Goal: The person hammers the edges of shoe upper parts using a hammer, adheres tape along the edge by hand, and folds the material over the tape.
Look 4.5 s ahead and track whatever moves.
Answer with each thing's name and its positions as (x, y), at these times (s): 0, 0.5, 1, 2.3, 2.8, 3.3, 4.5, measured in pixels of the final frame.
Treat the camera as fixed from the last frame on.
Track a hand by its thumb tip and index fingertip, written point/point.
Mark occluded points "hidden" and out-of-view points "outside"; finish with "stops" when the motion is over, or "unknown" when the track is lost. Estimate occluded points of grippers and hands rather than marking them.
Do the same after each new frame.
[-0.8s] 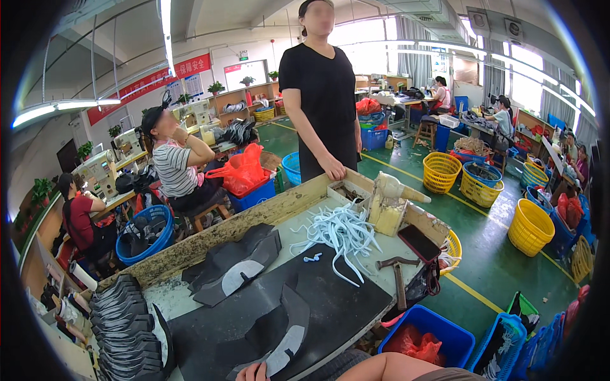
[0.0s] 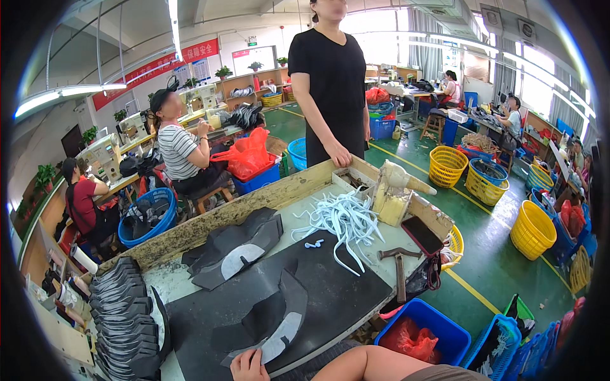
black and grey shoe upper piece: (272, 322) (272, 322) (272, 322) (272, 322) (272, 322) (286, 316) (276, 319)
left hand: (260, 363)/(258, 351) (261, 362)/(259, 351) (263, 360)/(262, 349) (296, 348)/(288, 345) (300, 345)/(292, 343) (297, 343)/(292, 344) (294, 351)/(289, 348)

